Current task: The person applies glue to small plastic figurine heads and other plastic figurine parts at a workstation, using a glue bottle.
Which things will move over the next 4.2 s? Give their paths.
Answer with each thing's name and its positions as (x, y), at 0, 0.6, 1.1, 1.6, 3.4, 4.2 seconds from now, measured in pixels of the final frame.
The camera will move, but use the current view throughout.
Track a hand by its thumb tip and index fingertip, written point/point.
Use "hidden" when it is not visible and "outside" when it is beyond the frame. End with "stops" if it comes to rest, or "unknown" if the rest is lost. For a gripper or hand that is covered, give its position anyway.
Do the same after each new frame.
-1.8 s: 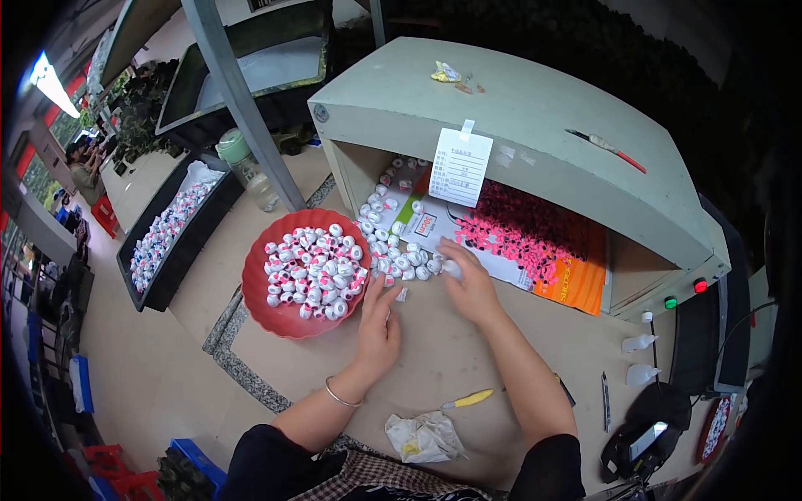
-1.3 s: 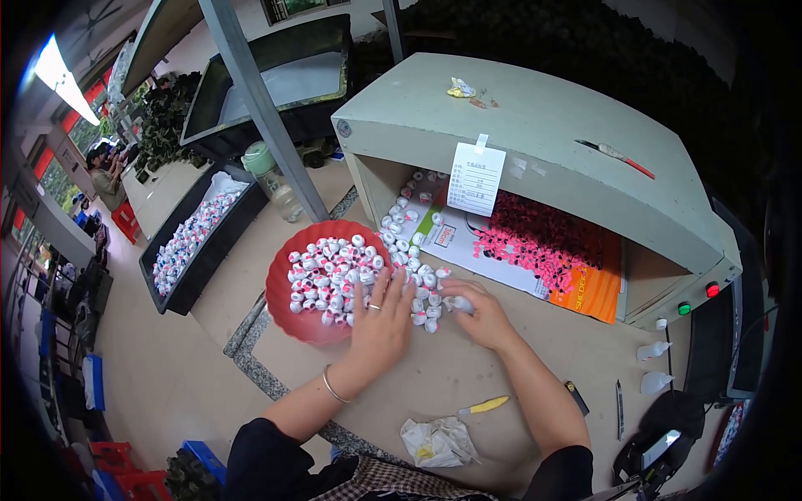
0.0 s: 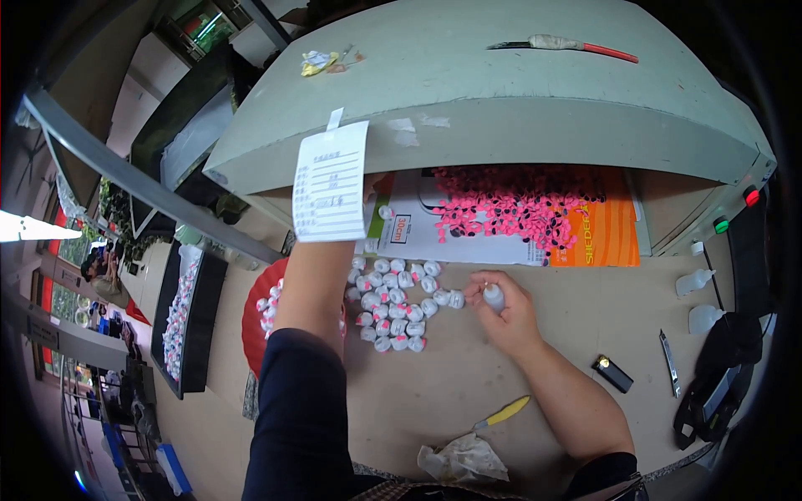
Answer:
translucent glue bottle: (494, 297) (489, 295) (492, 289) (487, 289) (472, 301) (539, 367)
left hand: (376, 202)/(373, 185) (378, 201)/(377, 185) (373, 263)/(375, 247) (351, 272)/(354, 248) (461, 337)/(454, 305) (456, 377)/(470, 368)
right hand: (480, 298)/(477, 278) (475, 299)/(471, 279) (478, 291)/(475, 276) (474, 291)/(471, 274) (466, 317)/(460, 286) (537, 375)/(541, 350)

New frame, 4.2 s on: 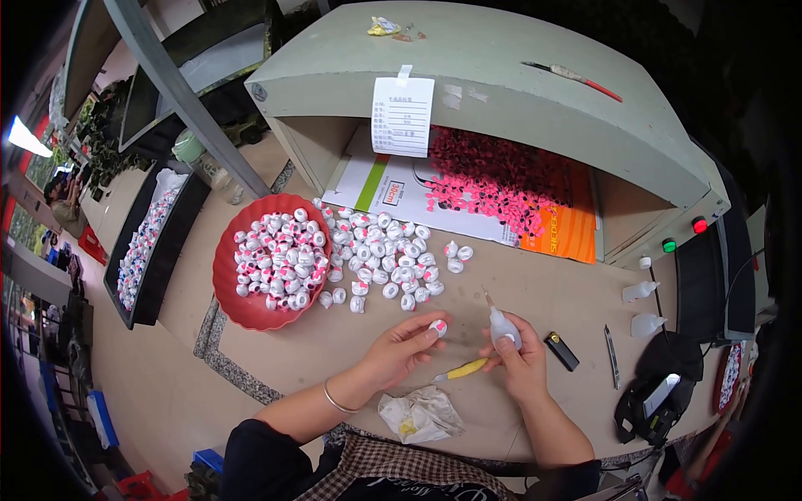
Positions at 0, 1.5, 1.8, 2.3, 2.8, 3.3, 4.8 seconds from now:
translucent glue bottle: (504, 329) (496, 343) (499, 343) (503, 344) (498, 346) (497, 344) (523, 254)
left hand: (430, 327)/(442, 322) (433, 340)/(440, 316) (434, 340)/(439, 318) (433, 339)/(437, 315) (434, 339)/(439, 315) (438, 342)/(443, 318) (425, 335)/(437, 315)
right hand: (502, 335)/(506, 316) (494, 347)/(502, 333) (496, 347)/(504, 335) (500, 347)/(509, 335) (494, 349)/(503, 339) (494, 346)/(502, 336) (524, 256)/(525, 240)

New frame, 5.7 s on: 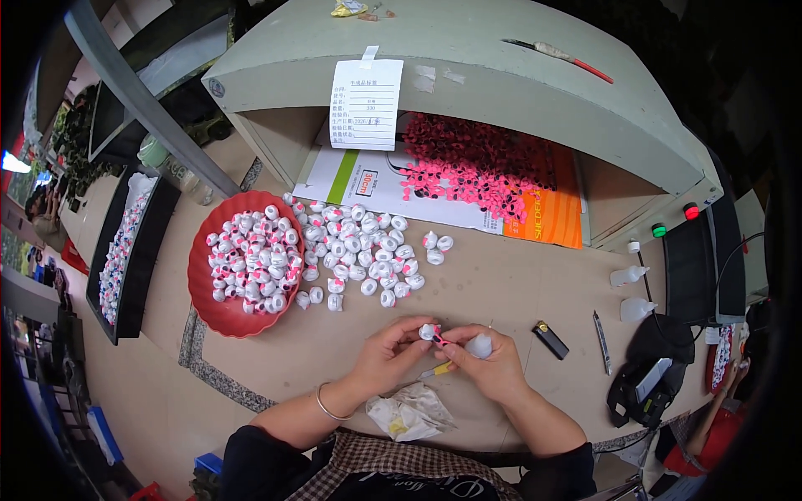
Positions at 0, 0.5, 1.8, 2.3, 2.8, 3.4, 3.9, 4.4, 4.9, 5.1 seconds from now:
translucent glue bottle: (479, 346) (468, 339) (472, 340) (481, 330) (488, 319) (479, 341) stops
white figurine head with pink bow: hidden hidden hidden hidden (379, 318) (418, 327) stops
white figurine head with pink bow: hidden hidden hidden hidden (363, 352) (387, 335) stops
white figurine head with pink bow: hidden hidden hidden hidden (371, 336) (402, 331) stops
left hand: (426, 346)/(430, 320) (423, 349)/(434, 326) (346, 331)/(332, 297) (357, 298)/(343, 275) (367, 313)/(380, 307) (415, 334)/(422, 318) (414, 333)/(415, 305) stops
right hand: (448, 347)/(446, 341) (440, 344)/(444, 340) (448, 338)/(450, 318) unknown

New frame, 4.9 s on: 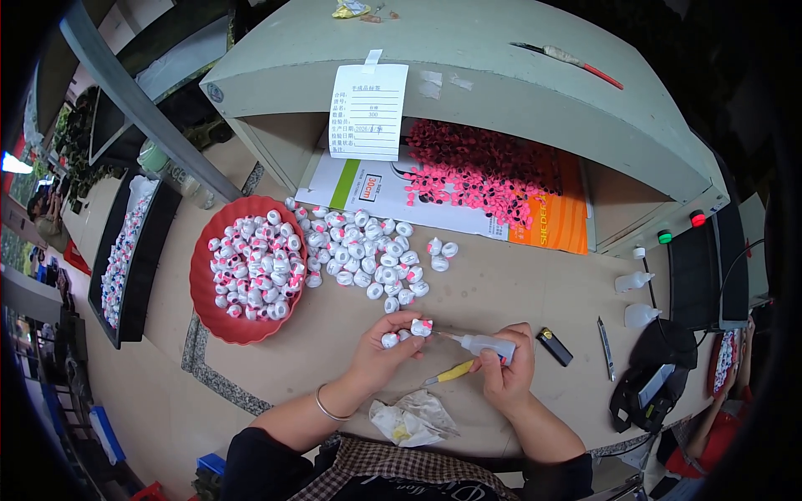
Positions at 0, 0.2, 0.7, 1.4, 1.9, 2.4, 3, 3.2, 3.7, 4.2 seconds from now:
translucent glue bottle: (489, 347) (487, 349) (485, 347) (481, 351) (520, 321) (509, 234) (484, 347) (469, 342) (465, 342) (464, 348)
white figurine head with pink bow: (421, 327) (422, 327) (424, 330) (424, 330) (422, 328) (423, 329) (429, 334) (431, 338) stops
left hand: (418, 341)/(418, 315) (419, 341)/(419, 316) (423, 342)/(424, 317) (424, 342)/(425, 316) (420, 340)/(420, 316) (422, 342)/(423, 319) (427, 348)/(428, 322) (429, 351)/(432, 328) stops
right hand: (483, 350)/(494, 337) (481, 353)/(492, 341) (481, 349)/(490, 338) (475, 353)/(486, 343) (509, 325)/(522, 313) (515, 240)/(515, 226) (456, 351)/(458, 349) (444, 349)/(445, 348) (440, 348)/(441, 333) (439, 351)/(443, 342)

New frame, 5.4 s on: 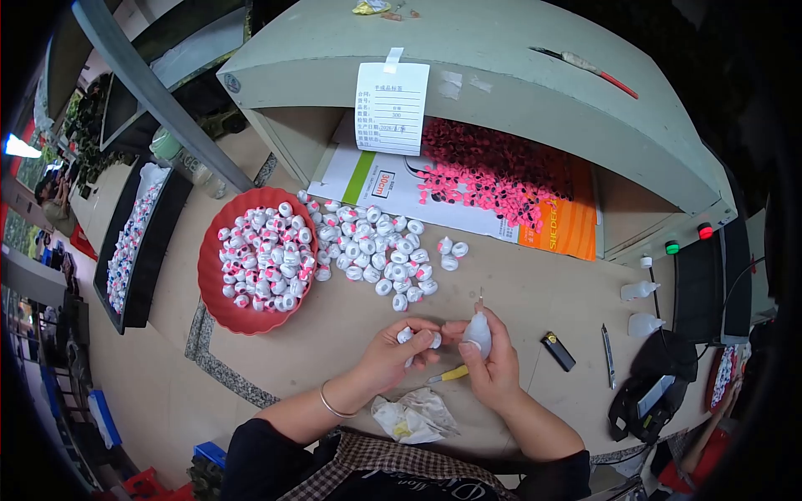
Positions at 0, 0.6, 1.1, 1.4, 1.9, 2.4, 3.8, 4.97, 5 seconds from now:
translucent glue bottle: (477, 334) (494, 344) (496, 347) (492, 346) (494, 345) (496, 349) (489, 353) (542, 259) (546, 264)
left hand: (427, 337)/(436, 329) (427, 340)/(438, 323) (425, 336)/(432, 312) (425, 337)/(432, 313) (425, 337)/(432, 315) (425, 337)/(429, 314) (431, 343)/(434, 315) stops
right hand: (466, 343)/(475, 308) (502, 348)/(500, 331) (496, 351)/(501, 337) (492, 350)/(500, 336) (491, 349)/(500, 336) (492, 352)/(503, 341) (488, 353)/(498, 344) (536, 259)/(541, 250) (535, 262)/(540, 254)

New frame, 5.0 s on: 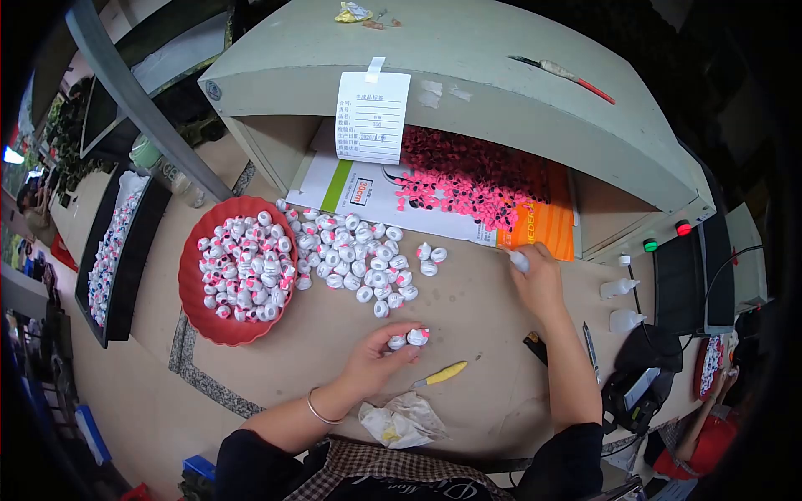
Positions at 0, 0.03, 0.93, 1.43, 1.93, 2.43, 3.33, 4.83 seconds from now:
translucent glue bottle: (519, 261) (523, 265) (458, 345) (456, 348) (477, 327) (459, 345) (478, 351) (475, 355)
white figurine head with pink bow: (396, 342) (396, 343) (400, 346) (400, 344) (368, 311) (414, 344) (412, 338) (411, 333)
left hand: (413, 349)/(417, 324) (413, 349)/(417, 325) (413, 352)/(423, 330) (413, 347)/(422, 327) (358, 305)/(374, 292) (411, 351)/(418, 325) (410, 346)/(417, 325) (408, 347)/(412, 323)
right hand: (513, 260)/(517, 252) (512, 264)/(517, 256) (431, 348)/(435, 337) (429, 350)/(435, 335) (463, 331)/(469, 310) (447, 353)/(456, 326) (476, 354)/(483, 338) (472, 357)/(480, 348)

